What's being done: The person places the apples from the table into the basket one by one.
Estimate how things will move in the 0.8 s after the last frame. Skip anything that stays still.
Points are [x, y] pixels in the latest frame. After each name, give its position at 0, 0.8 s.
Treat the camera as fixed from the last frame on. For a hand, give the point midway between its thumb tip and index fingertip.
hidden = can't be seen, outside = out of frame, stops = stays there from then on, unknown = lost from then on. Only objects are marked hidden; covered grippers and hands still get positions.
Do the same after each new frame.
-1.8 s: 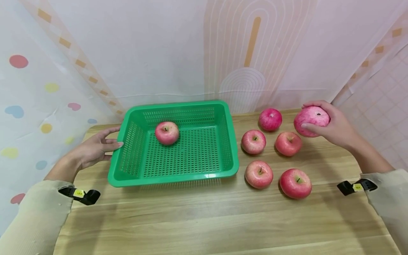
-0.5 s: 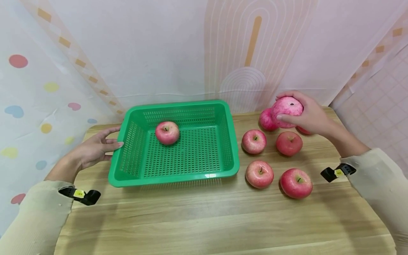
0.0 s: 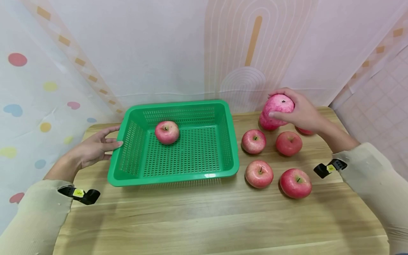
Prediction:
mottled pink apple: [279, 109] [264, 105]
right hand: [259, 105] [245, 101]

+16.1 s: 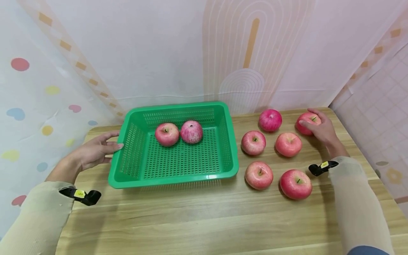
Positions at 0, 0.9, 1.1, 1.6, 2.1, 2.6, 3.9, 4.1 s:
red apple with stem: [309, 124] [309, 123] [310, 123] [314, 118] [314, 115] [315, 110] [300, 106] [298, 106]
right hand: [293, 114] [293, 114] [294, 114] [297, 110] [298, 107] [298, 103] [281, 100] [279, 101]

